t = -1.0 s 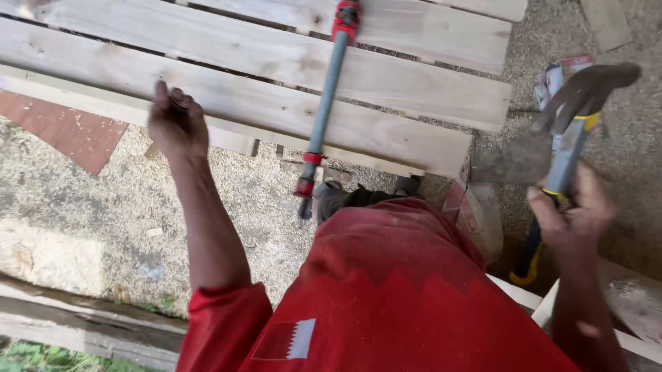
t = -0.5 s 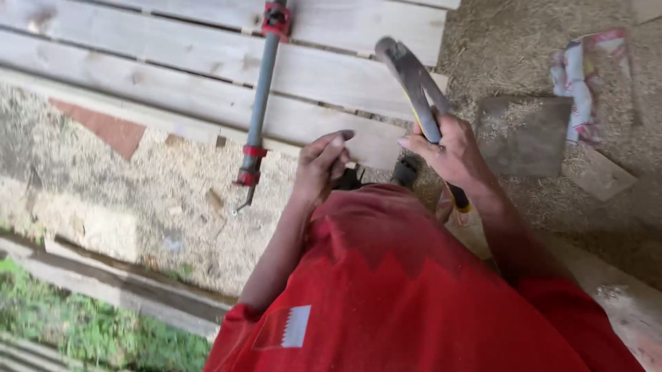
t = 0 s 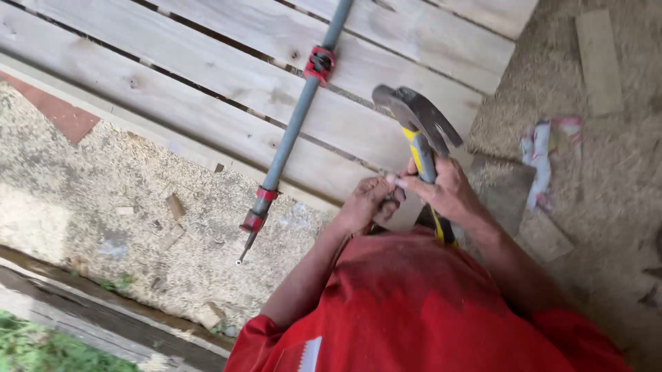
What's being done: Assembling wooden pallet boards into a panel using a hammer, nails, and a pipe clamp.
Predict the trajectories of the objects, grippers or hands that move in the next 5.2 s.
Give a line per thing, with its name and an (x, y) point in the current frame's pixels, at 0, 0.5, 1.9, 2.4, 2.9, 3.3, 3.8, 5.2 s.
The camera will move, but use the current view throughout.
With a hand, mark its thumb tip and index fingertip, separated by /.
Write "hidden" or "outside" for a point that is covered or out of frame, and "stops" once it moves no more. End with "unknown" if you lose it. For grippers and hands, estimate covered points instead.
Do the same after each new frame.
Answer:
claw hammer with yellow, grey and black handle: (419, 153) (443, 94) (509, 63) (509, 52) (439, 103) (420, 99) (427, 116) (372, 150)
bunch of small nails: (385, 198) (408, 175) hidden hidden hidden hidden hidden (385, 164)
single steel nail: hidden (424, 141) (386, 161) hidden hidden hidden hidden hidden
left hand: (393, 168)/(399, 190) (421, 163)/(423, 156) (397, 168)/(386, 162) (453, 168)/(450, 171) (450, 167)/(451, 166) (450, 166)/(452, 172) (457, 184)/(453, 194) (369, 160)/(372, 150)
right hand: (401, 176)/(410, 169) (429, 130)/(434, 118) (514, 105)/(506, 97) (506, 89)/(495, 90) (466, 124)/(467, 113) (453, 109)/(457, 102) (451, 131)/(458, 118) (398, 170)/(390, 159)

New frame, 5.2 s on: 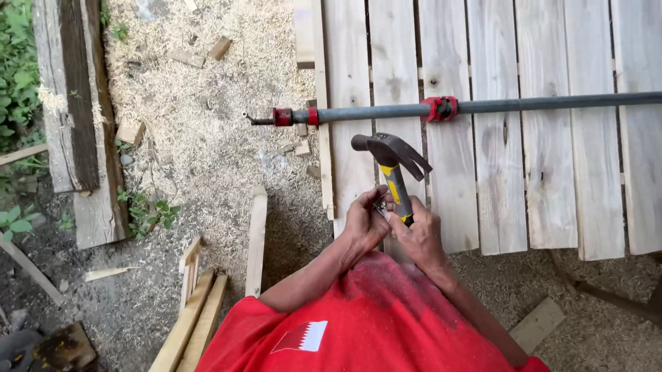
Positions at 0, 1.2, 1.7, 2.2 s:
claw hammer with yellow, grey and black handle: (394, 184) outside outside outside
left hand: (375, 190)/(385, 188) outside unknown
right hand: (389, 213)/(393, 202) outside outside outside

